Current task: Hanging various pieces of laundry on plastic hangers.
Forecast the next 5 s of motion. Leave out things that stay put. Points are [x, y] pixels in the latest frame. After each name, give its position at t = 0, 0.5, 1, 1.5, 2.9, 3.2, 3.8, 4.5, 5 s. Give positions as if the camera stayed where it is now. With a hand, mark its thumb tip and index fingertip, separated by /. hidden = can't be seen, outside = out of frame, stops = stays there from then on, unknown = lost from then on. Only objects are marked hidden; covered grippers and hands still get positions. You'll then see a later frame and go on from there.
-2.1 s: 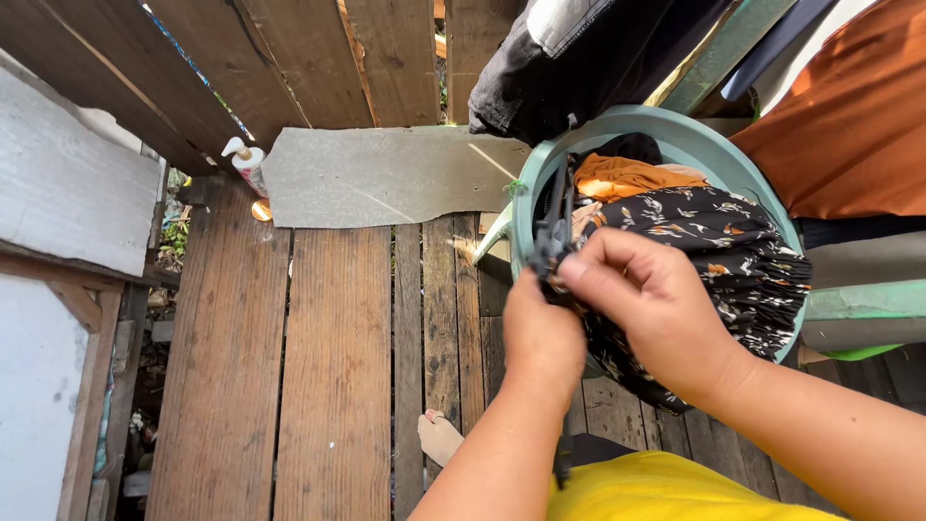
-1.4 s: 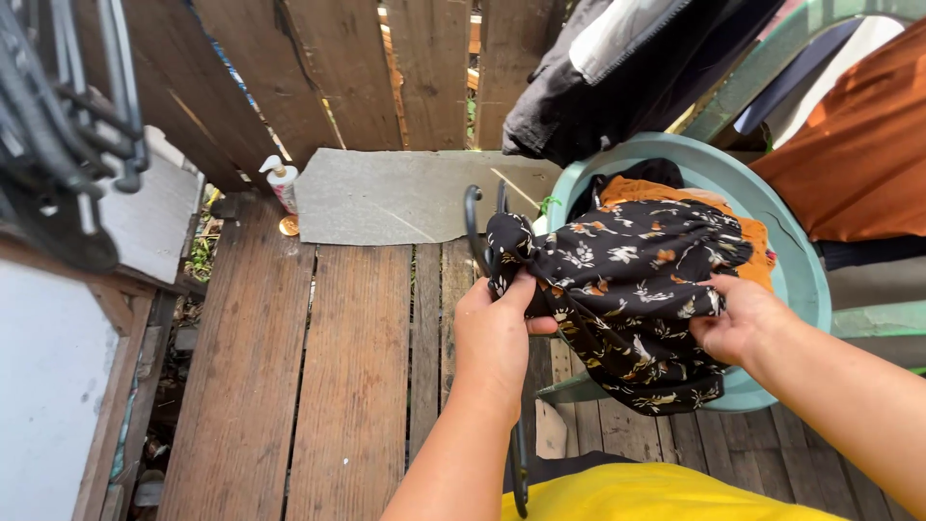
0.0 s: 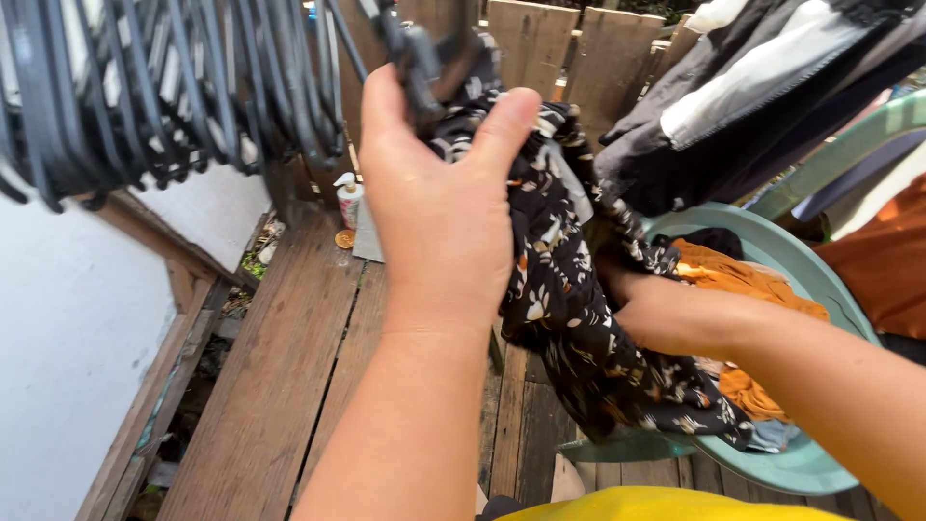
black floral pants with gray inside: [579, 297] [648, 198] [624, 276] [638, 301] [695, 348] [696, 338] [662, 322] [655, 353] [644, 307]
black plastic hanger: [417, 72] [536, 226] [848, 207] [503, 198] [584, 186] [584, 226] [554, 105] [460, 323] [443, 265]
left hand: [532, 91]/[468, 70] [566, 294]/[521, 244] [898, 270]/[888, 262] [542, 223]/[488, 214] [662, 270]/[601, 222] [586, 267]/[547, 264] [573, 146]/[579, 176] [575, 206]/[558, 219] [458, 262]/[478, 281]
right hand: [585, 321]/[584, 269] [663, 178]/[651, 152] [622, 187]/[586, 228] [684, 239]/[649, 274] [716, 300]/[668, 308] [717, 265]/[657, 269] [750, 268]/[693, 262] [739, 305]/[701, 298] [710, 255]/[671, 249]

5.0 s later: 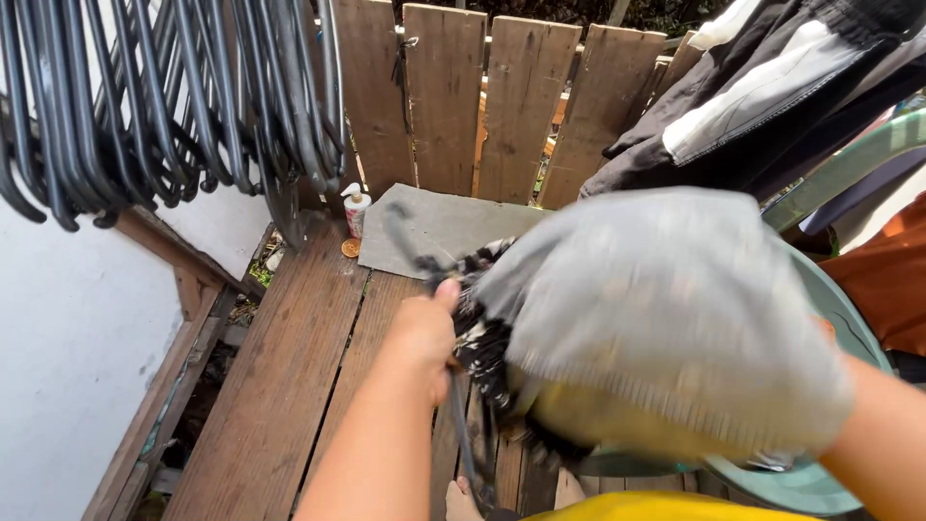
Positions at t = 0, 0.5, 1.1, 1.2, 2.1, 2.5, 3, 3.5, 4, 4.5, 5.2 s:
black floral pants with gray inside: [644, 326] [590, 283] [579, 233] [598, 238] [623, 198] [627, 241] [539, 297] [557, 322] [591, 330] [579, 306] [564, 317]
black plastic hanger: [441, 282] [465, 241] [475, 219] [486, 224] [476, 300] [503, 263] [372, 299] [442, 296] [529, 317] [506, 292] [471, 271]
left hand: [457, 279]/[476, 298] [485, 221]/[506, 221] [519, 215]/[526, 221] [512, 213]/[549, 216] [494, 322]/[512, 312] [528, 258]/[560, 260] [431, 306]/[415, 307] [473, 352]/[470, 315] [555, 354]/[574, 307] [510, 311]/[516, 348] [470, 286]/[480, 355]
right hand: [711, 273]/[672, 266] [667, 239]/[611, 249] [616, 261]/[575, 220] [625, 215]/[596, 193] [716, 131]/[626, 125] [703, 159]/[630, 165] [636, 189]/[614, 196] [634, 189]/[628, 212] [636, 209]/[637, 216] [634, 203]/[622, 212] [636, 202]/[642, 197]

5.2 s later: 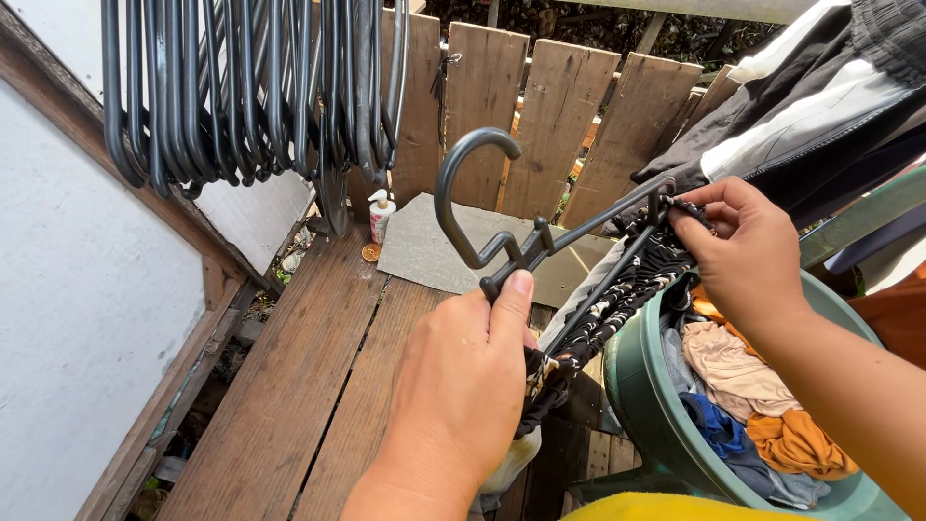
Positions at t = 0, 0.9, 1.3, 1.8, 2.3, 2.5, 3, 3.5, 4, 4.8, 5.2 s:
black floral pants with gray inside: [600, 318] [616, 234] [636, 137] [595, 231] [587, 290] [596, 297] [594, 306] [592, 315] [595, 314] [610, 327] [508, 232]
black plastic hanger: [521, 260] [570, 210] [593, 137] [522, 91] outside [494, 11] [469, 77] [473, 86] [465, 66] [471, 83] [527, 71]
left hand: [522, 274]/[522, 344] [580, 237]/[579, 288] [612, 159]/[616, 208] [544, 89]/[573, 151] outside/[559, 7] outside/[557, 31] [491, 63]/[535, 98] [495, 82]/[533, 111] [497, 50]/[526, 77] [513, 79]/[527, 102] [566, 65]/[588, 97]
right hand: [674, 216]/[679, 211] [628, 256]/[629, 179] [614, 274]/[628, 203] [577, 312]/[598, 220] [628, 318]/[623, 299] [632, 319]/[636, 290] [635, 332]/[649, 320] [654, 331]/[648, 310] [691, 299]/[693, 275] [697, 283]/[688, 268] [706, 252]/[706, 243]

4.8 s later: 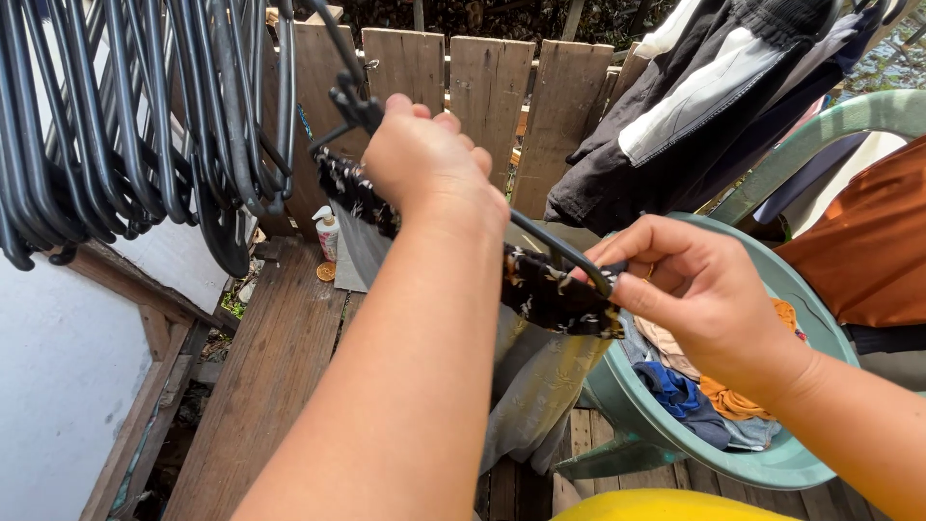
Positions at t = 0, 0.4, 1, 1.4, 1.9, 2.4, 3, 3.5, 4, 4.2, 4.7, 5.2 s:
black floral pants with gray inside: [535, 340] [422, 260] [571, 292] [403, 278] [454, 296] [450, 281] [498, 317] [505, 315] [529, 313] [542, 314] [470, 232] [454, 134]
black plastic hanger: [362, 113] [412, 97] [358, 110] [388, 104] [509, 142] [546, 123] [561, 125] [582, 116] [565, 93] [565, 79] [553, 37] outside
left hand: [407, 103]/[421, 126] [452, 87]/[477, 117] [389, 90]/[427, 91] [434, 99]/[453, 105] [546, 165]/[550, 180] [571, 150]/[566, 180] [418, 106]/[374, 67] [436, 121]/[421, 78] [497, 106]/[445, 57] [535, 157]/[496, 129] [639, 222]/[625, 189] outside
right hand: [612, 285]/[603, 270] [616, 253]/[616, 244] [652, 219]/[616, 216] [647, 250]/[643, 214] [586, 349]/[578, 320] [628, 379]/[573, 288] [635, 390]/[557, 318] [629, 383]/[562, 304] [632, 347]/[568, 277] [627, 339]/[577, 265] [593, 314]/[563, 253] [634, 99]/[602, 16]

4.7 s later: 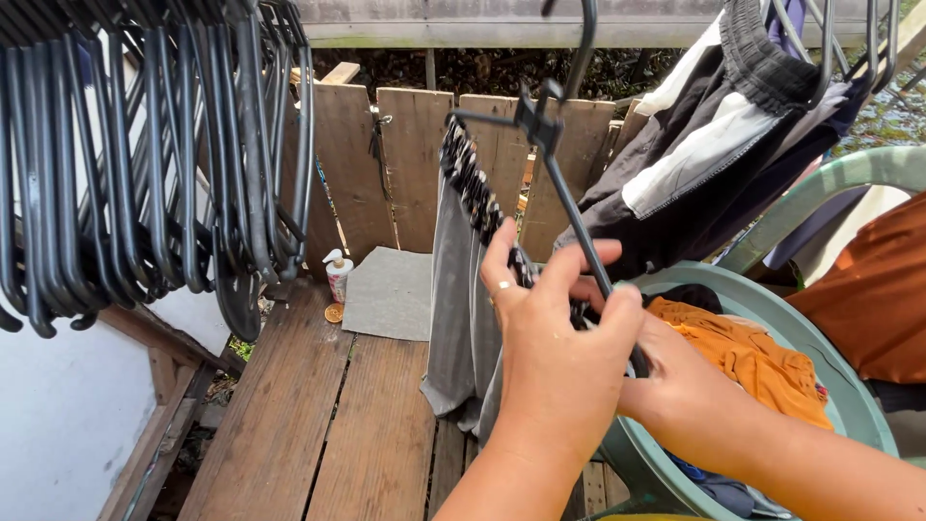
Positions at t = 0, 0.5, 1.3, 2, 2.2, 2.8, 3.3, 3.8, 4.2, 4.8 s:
black floral pants with gray inside: [466, 297] [450, 212] [415, 190] [468, 197] [506, 181] [650, 143] [669, 144] [662, 155] [633, 202] [633, 202]
black plastic hanger: [540, 127] outside outside outside outside outside outside [801, 20] [797, 36] hidden
left hand: [630, 293]/[616, 258] [640, 52]/[616, 71] [510, 54]/[529, 86] [563, 157]/[517, 77] [621, 140]/[582, 60] [797, 99]/[755, 26] [812, 104]/[784, 37] [755, 164]/[736, 113] [580, 415]/[580, 396] [112, 219]/[124, 189]
right hand: [589, 377]/[559, 312] [618, 185]/[586, 104] [493, 133]/[481, 131] [562, 194]/[558, 148] [613, 175]/[607, 133] [772, 126]/[767, 94] [778, 132]/[780, 96] [741, 178]/[775, 108] [579, 410]/[544, 361] [269, 212]/[263, 189]

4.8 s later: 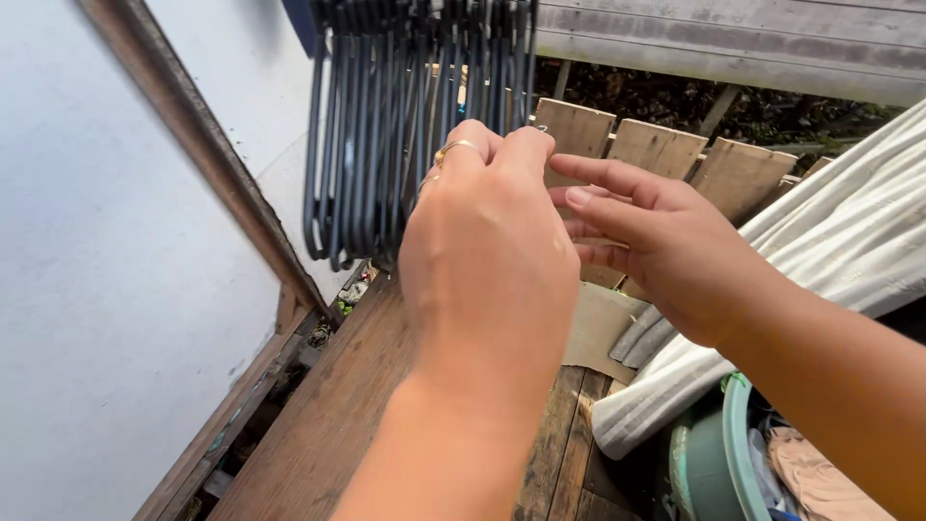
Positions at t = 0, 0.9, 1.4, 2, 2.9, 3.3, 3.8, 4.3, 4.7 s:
black plastic hanger: [528, 72] [603, 88] [689, 238] [761, 350] [863, 428] [903, 415] outside [772, 363] [812, 385]
left hand: [537, 174]/[536, 151] [591, 201]/[585, 205] [697, 269]/[679, 233] [782, 389]/[779, 380] [886, 482]/[878, 468] outside/[898, 426] outside [817, 442]/[792, 395] [895, 415]/[859, 404]
right hand: [582, 191]/[555, 169] [588, 240]/[583, 209] [642, 418]/[624, 367] [796, 483]/[759, 466] outside outside outside outside outside

